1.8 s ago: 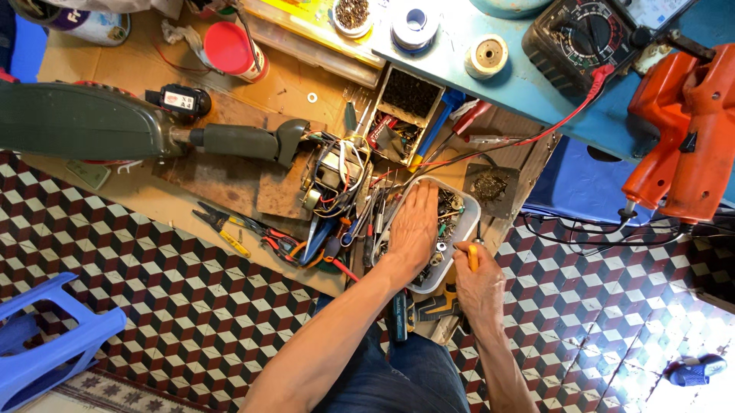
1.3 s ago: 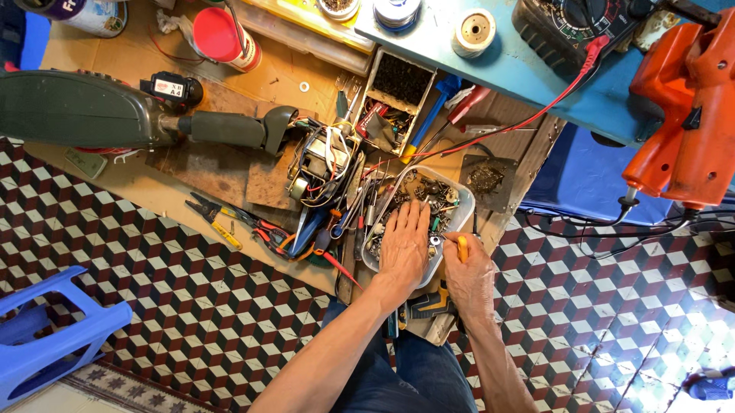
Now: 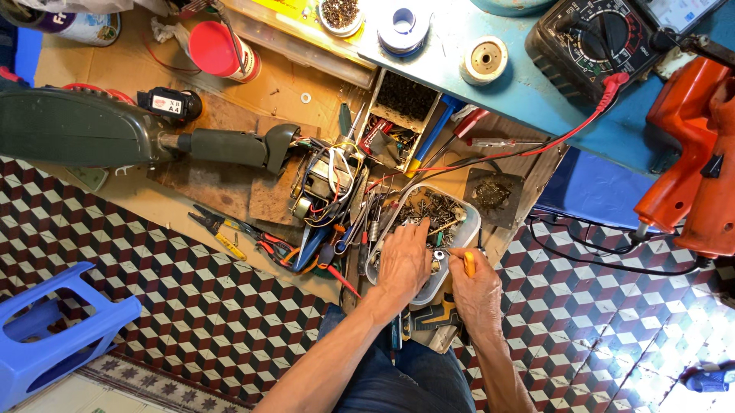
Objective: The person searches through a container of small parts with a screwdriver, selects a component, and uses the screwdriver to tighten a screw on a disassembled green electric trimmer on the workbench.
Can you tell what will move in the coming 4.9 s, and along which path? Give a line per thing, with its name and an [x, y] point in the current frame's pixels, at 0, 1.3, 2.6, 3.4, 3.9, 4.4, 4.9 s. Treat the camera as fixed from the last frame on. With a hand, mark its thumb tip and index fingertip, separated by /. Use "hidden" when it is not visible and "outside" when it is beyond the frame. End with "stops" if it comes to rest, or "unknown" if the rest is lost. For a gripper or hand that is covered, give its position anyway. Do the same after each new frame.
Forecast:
left hand: [426, 251]/[426, 218] [425, 245]/[438, 204] [431, 236]/[424, 197] [426, 254]/[412, 221] [426, 245]/[402, 211] [431, 249]/[439, 223] [421, 237]/[394, 216]

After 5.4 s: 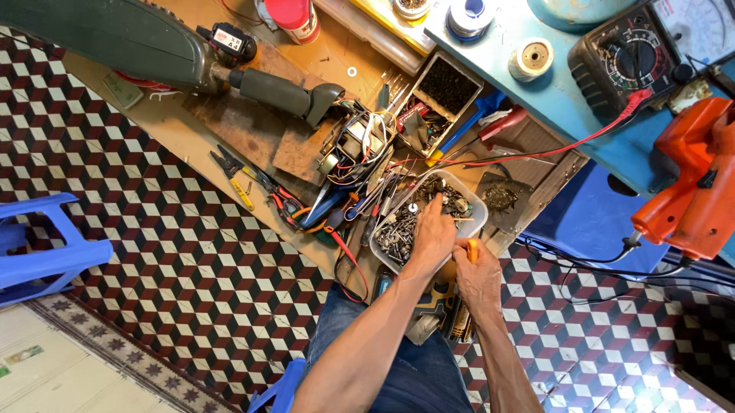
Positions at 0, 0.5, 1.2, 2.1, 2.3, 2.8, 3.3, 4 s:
clear plastic tub of screws: [428, 224] [430, 219] [430, 222] [433, 223] [434, 225] [431, 230] [451, 241] [453, 237]
orange-handled screwdriver: [472, 250] [474, 246] [474, 248] [478, 250] [479, 251] [498, 231] [512, 221] [460, 301]
left hand: [446, 217]/[439, 194] [429, 245]/[394, 220] [419, 240]/[387, 218] [453, 213]/[425, 195] [457, 211]/[438, 190] [392, 263]/[384, 258] [401, 261]/[402, 260] [459, 178]/[467, 177]
right hand: [457, 246]/[454, 246] [458, 245]/[456, 242] [457, 246]/[455, 243] [461, 246]/[458, 245] [464, 246]/[462, 247] [486, 225]/[484, 220] [507, 221]/[506, 225] [440, 293]/[438, 288]

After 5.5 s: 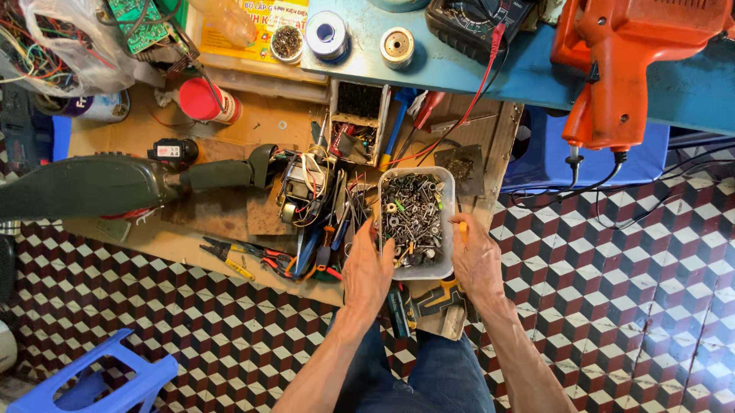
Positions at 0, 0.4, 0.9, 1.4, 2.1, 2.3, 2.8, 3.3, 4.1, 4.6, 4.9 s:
orange-handled screwdriver: [463, 231] [463, 238] [465, 239] [463, 240] [451, 240] stops
left hand: [385, 242]/[374, 221] [383, 243]/[377, 223] [415, 246]/[417, 228] [407, 254]/[404, 233] [381, 219]/[377, 200] [409, 236]/[412, 223] [424, 222]/[418, 222] [413, 235]/[406, 230] [415, 215]/[416, 204] [416, 215]/[420, 205] [414, 220]/[415, 211]
right hand: [458, 229]/[456, 220] [456, 234]/[455, 229] [453, 235]/[453, 229] [452, 236]/[451, 231] [447, 240]/[444, 230] stops

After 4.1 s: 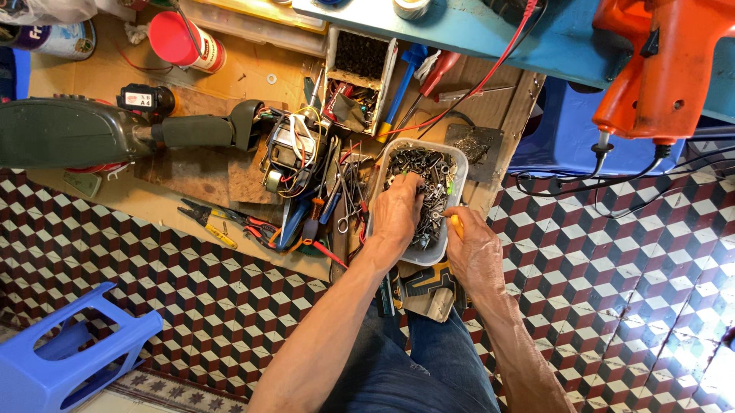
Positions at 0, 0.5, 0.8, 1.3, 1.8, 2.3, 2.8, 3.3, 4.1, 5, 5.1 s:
orange-handled screwdriver: [456, 225] [458, 225] [458, 226] [458, 227] [458, 229] [461, 231] [468, 238] [442, 254] [459, 244] [449, 248] [452, 244]
long metal screw: hidden hidden hidden hidden hidden hidden [422, 226] [406, 235] [417, 238] [425, 221] [429, 220]
left hand: [418, 195]/[419, 183] [418, 194]/[423, 184] [416, 200]/[418, 191] [417, 210]/[416, 202] [417, 214]/[415, 202] [416, 210]/[415, 207] [414, 233]/[419, 225] [402, 228]/[409, 224] [423, 247]/[423, 233] [415, 219]/[427, 215] [419, 223]/[429, 215]
right hand: [449, 221]/[448, 212] [452, 223]/[449, 213] [453, 222]/[450, 213] [453, 221]/[449, 214] [451, 223]/[448, 214] [452, 222]/[450, 214] [443, 231]/[437, 224] [424, 245]/[426, 233] [431, 238]/[430, 240] [426, 240]/[429, 232] [426, 239]/[431, 233]

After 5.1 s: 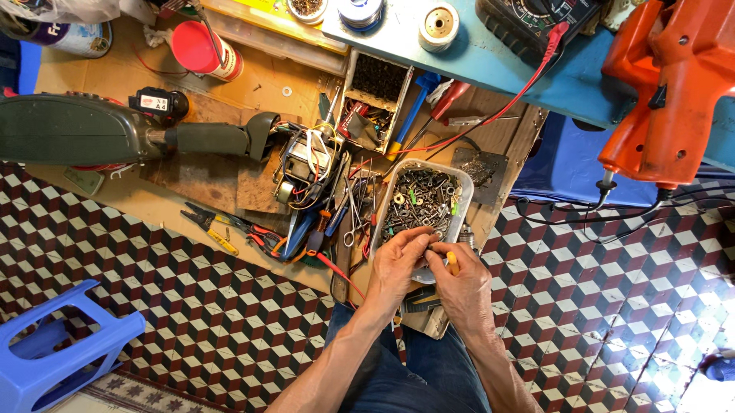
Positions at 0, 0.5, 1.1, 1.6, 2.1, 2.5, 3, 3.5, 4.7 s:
orange-handled screwdriver: [452, 262] [461, 266] [432, 273] [472, 194] [454, 87] [454, 74] [444, 77] [457, 192] [471, 240]
long metal screw: [434, 237] [435, 243] [402, 239] [417, 55] [403, 12] [416, 16] stops
metal screw: hidden hidden hidden hidden hidden [402, 60] [395, 55] [385, 100] outside
left hand: [421, 239]/[430, 232] [419, 249]/[426, 240] [387, 242]/[394, 228] [419, 55]/[417, 43] [396, 30]/outside [386, 62]/[394, 46] [379, 53]/[403, 53] [380, 92]/[388, 95] [418, 246]/[415, 218]
right hand: [428, 255]/[433, 250] [446, 260]/[449, 243] [408, 256]/[414, 241] [442, 175]/[444, 167] [419, 72]/[423, 65] [418, 56]/[423, 53] [410, 57]/[408, 61] [431, 170]/[417, 186] [456, 233]/[462, 237]

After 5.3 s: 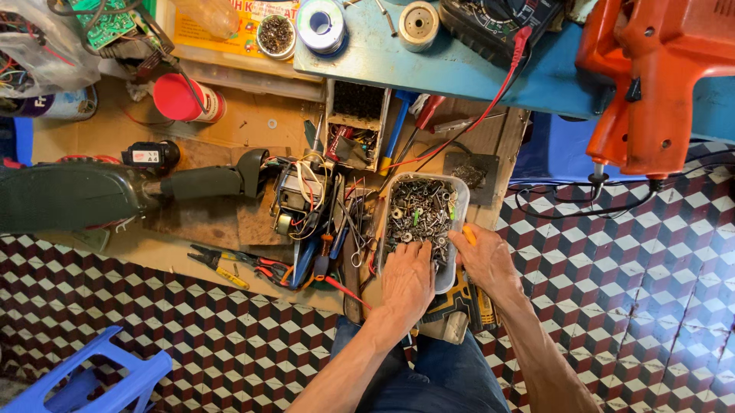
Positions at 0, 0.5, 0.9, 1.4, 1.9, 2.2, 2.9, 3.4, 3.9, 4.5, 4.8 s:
left hand: [433, 264]/[428, 241] [417, 240]/[406, 204] [433, 259]/[423, 233] [429, 260]/[417, 232] [436, 262]/[425, 233] [432, 263]/[423, 236] [429, 248]/[406, 213] [433, 259]/[422, 232] [415, 233]/[392, 204] [419, 246]/[410, 232] [419, 239]/[399, 208]

